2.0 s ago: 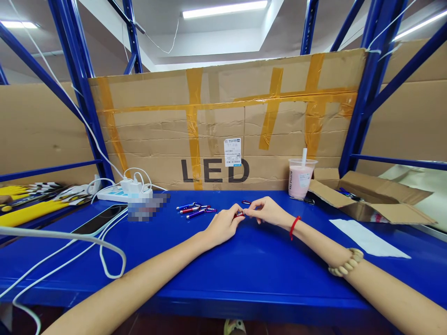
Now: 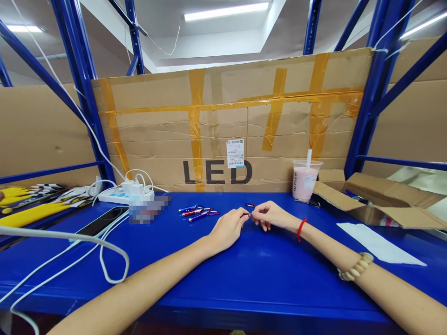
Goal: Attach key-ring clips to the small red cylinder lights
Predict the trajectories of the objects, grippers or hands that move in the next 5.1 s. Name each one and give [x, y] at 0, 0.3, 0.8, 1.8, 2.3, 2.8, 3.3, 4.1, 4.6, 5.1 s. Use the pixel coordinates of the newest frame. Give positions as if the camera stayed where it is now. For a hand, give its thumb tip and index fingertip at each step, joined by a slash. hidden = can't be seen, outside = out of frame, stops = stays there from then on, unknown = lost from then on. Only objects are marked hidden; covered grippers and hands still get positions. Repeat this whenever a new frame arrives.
red cylinder light: [247, 216] [246, 219] [243, 219] [242, 214] [238, 211] [244, 215] [244, 218] [240, 217] stops
metal key-ring clip: [251, 216] [251, 219] [249, 219] [245, 212] [243, 209] [247, 214] stops
left hand: [246, 217]/[249, 219] [247, 220]/[249, 221] [244, 220]/[242, 222] [243, 217]/[245, 218] [239, 211]/[242, 212] [243, 215]/[246, 218] [247, 219]/[247, 221] [246, 219]/[245, 219] [247, 221]/[247, 220] [246, 218]/[250, 216]
right hand: [249, 215]/[255, 222] [250, 218]/[255, 227] [246, 216]/[255, 227] [245, 211]/[250, 226] [247, 212]/[245, 208] [249, 214]/[249, 213] [251, 217]/[251, 216] [249, 218]/[250, 219] stops

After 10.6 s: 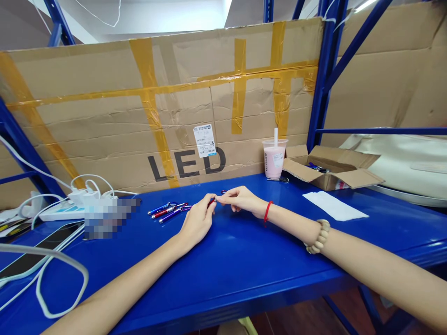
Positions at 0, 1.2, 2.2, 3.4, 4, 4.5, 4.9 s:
red cylinder light: [212, 202] [212, 203] [212, 203] [212, 204] [217, 210] [212, 205] [207, 205]
metal key-ring clip: [216, 198] [213, 201] [214, 201] [215, 202] [223, 209] [247, 233] [240, 238]
left hand: [215, 203]/[218, 202] [212, 205]/[214, 206] [213, 206]/[215, 205] [214, 208]/[216, 206] [219, 211]/[220, 210] [214, 203]/[216, 204] [212, 202]/[209, 206]
right hand: [217, 198]/[220, 204] [214, 202]/[214, 200] [215, 200]/[213, 199] [215, 202]/[213, 201] [219, 213]/[225, 211] [216, 210]/[221, 213] [239, 239]/[227, 228]

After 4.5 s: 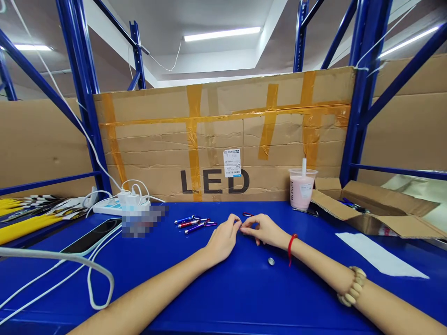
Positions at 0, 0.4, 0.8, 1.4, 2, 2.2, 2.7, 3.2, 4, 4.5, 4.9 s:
metal key-ring clip: [271, 262] [263, 265] [248, 255] [240, 240] [241, 234] [241, 230] [241, 228] [242, 229] [244, 228] [242, 230] [245, 212]
right hand: [241, 230]/[244, 234] [266, 265]/[250, 251] [252, 259]/[245, 254] [240, 243]/[242, 248] [241, 236]/[240, 235] [244, 233]/[241, 231] [243, 229]/[242, 230] [246, 229]/[244, 230] [248, 227]/[243, 224] [245, 229]/[244, 231] [247, 210]/[246, 212]

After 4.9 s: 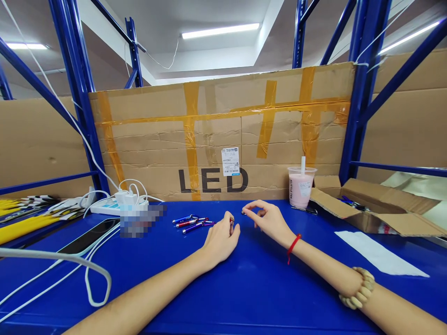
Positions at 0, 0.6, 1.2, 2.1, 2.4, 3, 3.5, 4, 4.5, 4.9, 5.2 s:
red cylinder light: [231, 227] [235, 223] [240, 231] [241, 224] [240, 225] [236, 224] [238, 223] [238, 226] [240, 227] [237, 227] [237, 225]
metal key-ring clip: [243, 211] [237, 220] [244, 230] [244, 224] [244, 224] [242, 223] [243, 226] [245, 225] [247, 230] [244, 228] hidden
left hand: [236, 226]/[233, 226] [238, 225]/[235, 227] [242, 234]/[240, 235] [241, 227]/[244, 227] [240, 226]/[243, 229] [238, 223]/[240, 231] [240, 224]/[244, 229] [240, 227]/[244, 231] [241, 229]/[245, 233] [240, 228]/[245, 229] [241, 227]/[246, 223]
right hand: [244, 210]/[244, 212] [238, 220]/[239, 221] [243, 230]/[245, 231] [243, 225]/[245, 229] [242, 223]/[245, 229] [245, 221]/[241, 218] [245, 220]/[244, 225] [246, 222]/[248, 226] [253, 224]/[249, 227] [245, 226]/[253, 234] [244, 222]/[251, 235]

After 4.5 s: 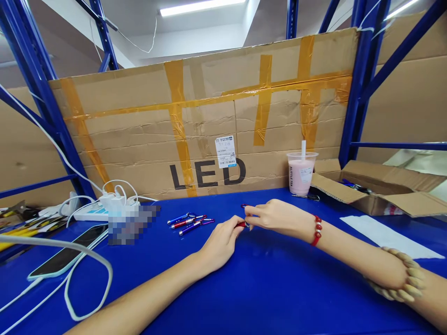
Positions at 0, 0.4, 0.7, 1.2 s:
left hand: [242, 226]/[247, 230] [241, 225]/[247, 226] [242, 224]/[247, 219] [241, 225]/[242, 218]
right hand: [255, 220]/[251, 222] [247, 222]/[256, 230] [246, 219]/[255, 232] [240, 217]/[248, 228]

